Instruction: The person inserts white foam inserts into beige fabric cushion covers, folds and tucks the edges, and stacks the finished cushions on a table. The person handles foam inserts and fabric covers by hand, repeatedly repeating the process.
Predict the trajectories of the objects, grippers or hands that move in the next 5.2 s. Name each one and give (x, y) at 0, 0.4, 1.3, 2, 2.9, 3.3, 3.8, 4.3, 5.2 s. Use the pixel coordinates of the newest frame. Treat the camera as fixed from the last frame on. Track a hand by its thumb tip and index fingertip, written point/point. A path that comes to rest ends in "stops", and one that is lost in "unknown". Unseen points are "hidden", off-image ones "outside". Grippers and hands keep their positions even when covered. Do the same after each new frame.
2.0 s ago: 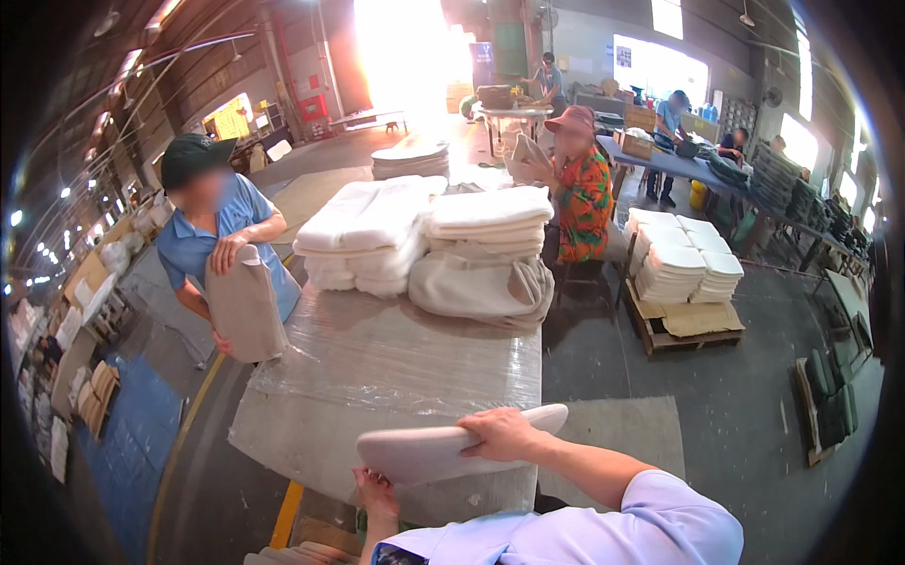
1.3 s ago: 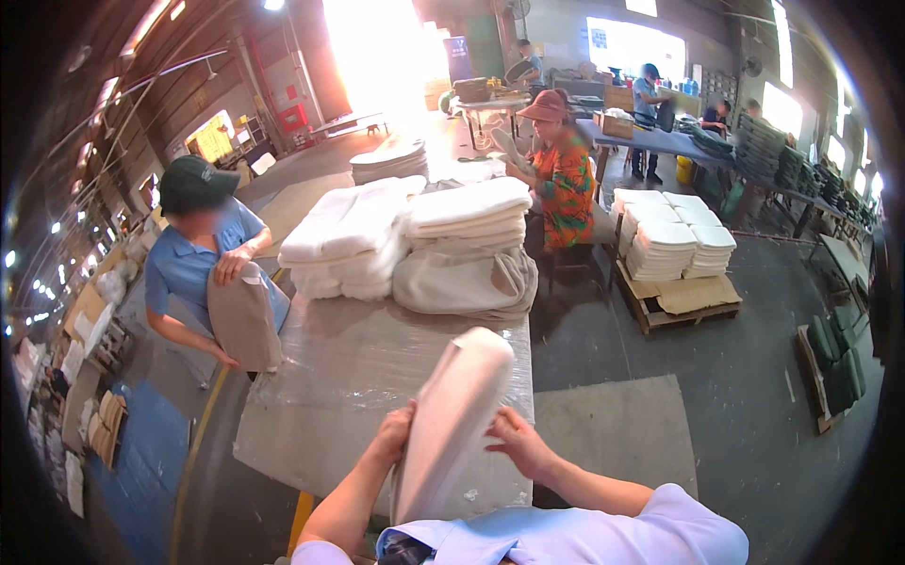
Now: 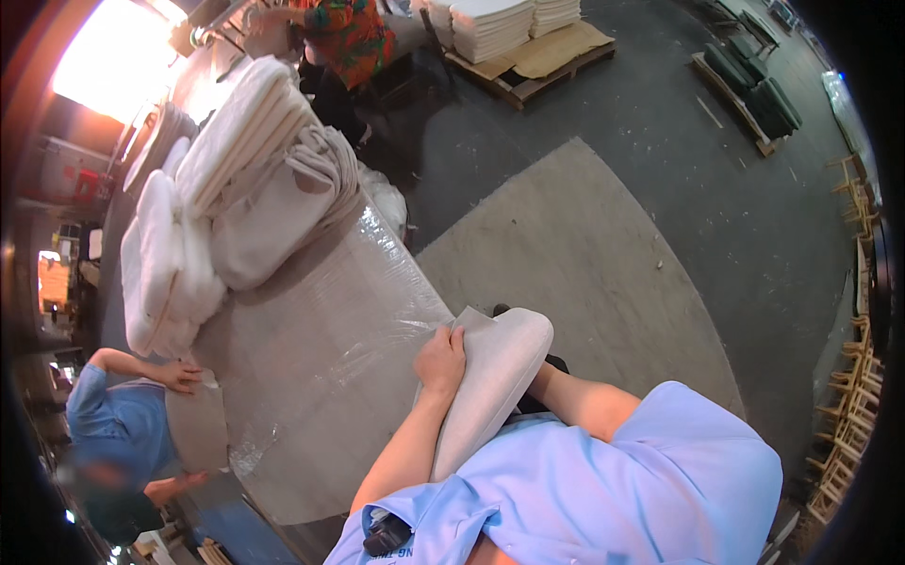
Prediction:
beige covered cushion: (491, 381) (500, 389) (464, 357) (483, 345) (450, 363) (384, 415) (372, 395) (433, 398) (451, 404)
left hand: (462, 329)/(452, 343) (467, 330)/(458, 345) (428, 332)/(430, 345) (427, 330)/(430, 346) (429, 423)/(426, 420) (366, 465)/(370, 445) (333, 405)/(342, 398) (399, 412)/(398, 414) (395, 410)/(399, 418)
right hand: (496, 334)/(481, 329) (481, 330)/(467, 327) (481, 285)/(466, 286) (448, 312)/(441, 312) (494, 378)/(442, 371) (402, 407)/(377, 385) (385, 451)/(382, 405) (447, 438)/(458, 428) (393, 385)/(396, 376)

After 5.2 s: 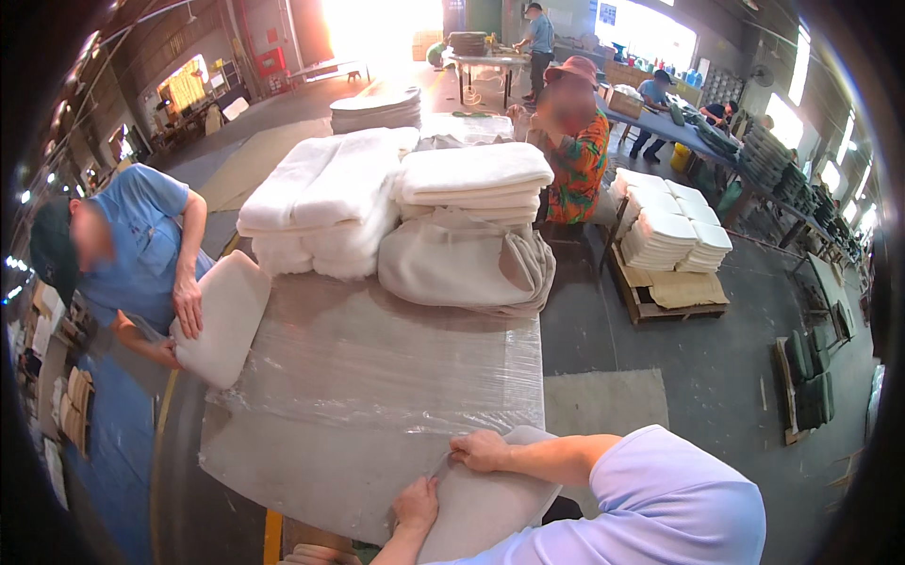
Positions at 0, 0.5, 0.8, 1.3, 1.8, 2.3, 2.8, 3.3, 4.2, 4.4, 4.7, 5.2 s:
beige covered cushion: (485, 501) (477, 496) (471, 499) (478, 506) (461, 499) (453, 489) (446, 486) (443, 485) (421, 444) (369, 409) (395, 457) (437, 496)
left hand: (435, 477)/(427, 485) (428, 502)/(429, 491) (445, 518)/(444, 501) (388, 535)/(402, 530) (334, 515)/(356, 513) (334, 503)/(356, 503) (332, 502)/(355, 502) (350, 485)/(351, 483) (393, 453)/(375, 420) (337, 448)/(307, 417) (371, 494)/(353, 469) (409, 530)/(425, 526)
right hand: (452, 458)/(456, 453) (463, 503)/(453, 481) (461, 507)/(455, 486) (495, 443)/(496, 447) (537, 381)/(513, 406) (533, 375)/(515, 404) (527, 372)/(509, 399) (519, 375)/(504, 400) (524, 397)/(527, 385) (459, 490)/(472, 446) (454, 506)/(429, 479) (485, 496)/(457, 481)

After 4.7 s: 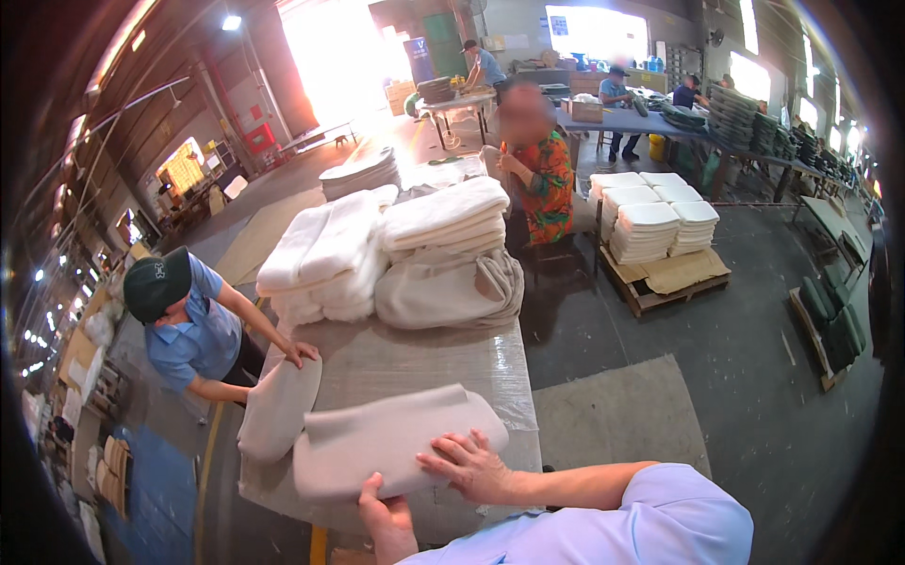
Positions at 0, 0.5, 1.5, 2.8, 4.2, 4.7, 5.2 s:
beige covered cushion: (396, 444) (443, 484) (483, 499) stops
left hand: (378, 476)/(366, 462) (421, 517)/(438, 516) (457, 481)/(450, 486) (453, 484)/(444, 484) (426, 489)/(423, 498) (431, 505)/(428, 516) (426, 500)/(418, 508)
right hand: (453, 486)/(422, 456) (484, 479)/(457, 467) (476, 459)/(467, 454) (499, 441)/(501, 435) (464, 474)/(469, 466) (446, 486)/(456, 483) (443, 483)/(446, 478)

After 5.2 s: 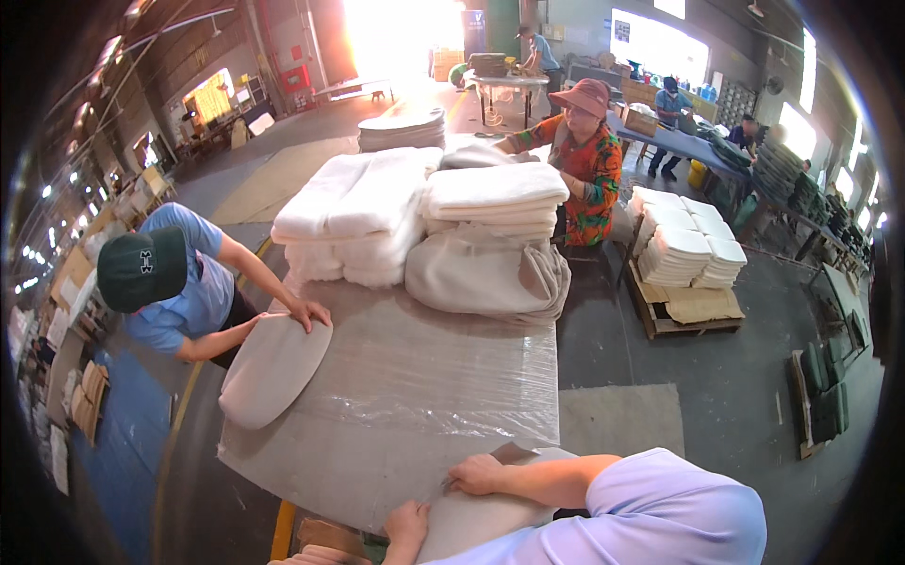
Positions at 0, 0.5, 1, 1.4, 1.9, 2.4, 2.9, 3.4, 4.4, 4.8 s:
beige covered cushion: (484, 508) (488, 514) (483, 514) (485, 511) (488, 510) (486, 512) (485, 512) (490, 506) (374, 552) outside
left hand: (426, 502)/(415, 508) (454, 531)/(450, 519) (442, 517)/(441, 509) (411, 526)/(416, 529) (408, 548)/(419, 546) (388, 543)/(407, 542) (386, 543)/(402, 539) (369, 545)/(391, 536) outside outside
right hand: (448, 487)/(450, 481) (475, 518)/(467, 506) (473, 494)/(477, 487) (510, 463)/(517, 460) (547, 452)/(540, 458) (558, 423)/(537, 444) (562, 418)/(541, 439) (559, 428)/(541, 432) (537, 535)/(473, 522) outside/(465, 563)

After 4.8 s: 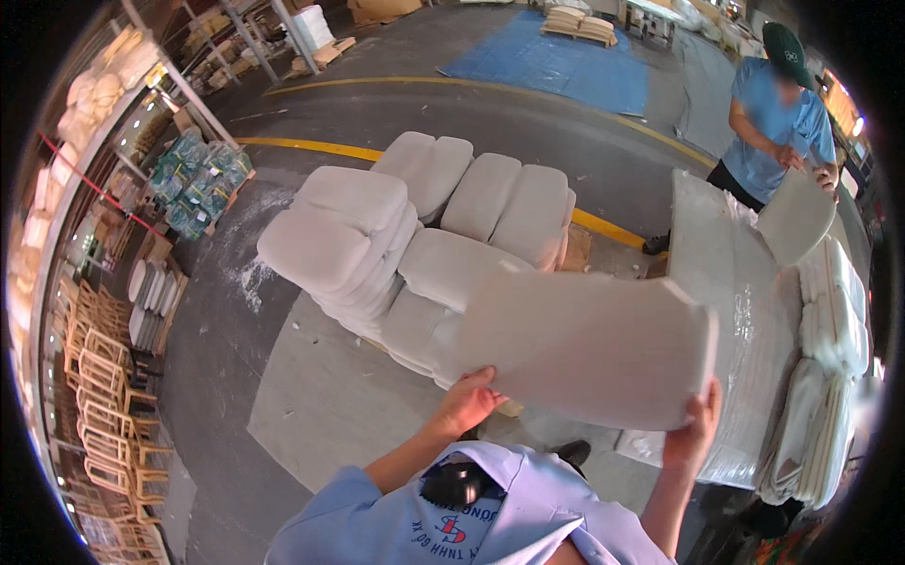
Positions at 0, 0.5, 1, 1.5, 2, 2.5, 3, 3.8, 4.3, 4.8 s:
beige covered cushion: (583, 346) (453, 334) (444, 334) (445, 331) (441, 331) (440, 334) (452, 345) hidden hidden hidden
left hand: (491, 368)/(499, 363) (384, 340)/(385, 338) (409, 403)/(409, 403) (435, 343)/(434, 357) (427, 340)/(424, 350) (427, 346)/(427, 353) (459, 374)/(457, 377) (585, 492)/(586, 475) (653, 507)/(652, 492) (743, 480)/(740, 471)
right hand: (697, 403)/(705, 377) (523, 384)/(537, 369) (561, 416)/(565, 415) (534, 346)/(541, 345) (515, 305)/(533, 298) (513, 316)/(528, 309) (538, 404)/(549, 402) outside outside (764, 544)/(762, 539)

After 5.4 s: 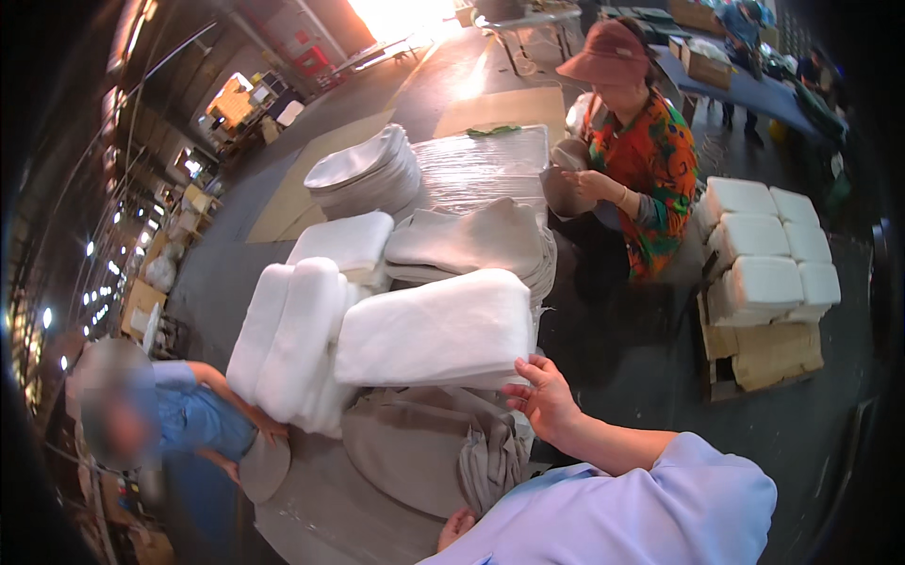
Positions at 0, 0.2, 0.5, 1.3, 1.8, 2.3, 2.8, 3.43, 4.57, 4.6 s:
white foam insert: (431, 328) (412, 326) (396, 335) (350, 401) outside outside outside outside outside outside
left hand: (471, 514)/(464, 503) (461, 511)/(446, 497) (425, 407)/(367, 370) (327, 454)/(282, 420) outside outside outside outside outside outside
right hand: (516, 362)/(519, 359) (487, 361)/(478, 349) (455, 367)/(444, 352) (409, 428)/(408, 396) outside outside outside outside (381, 535)/(378, 543) (389, 532)/(384, 539)

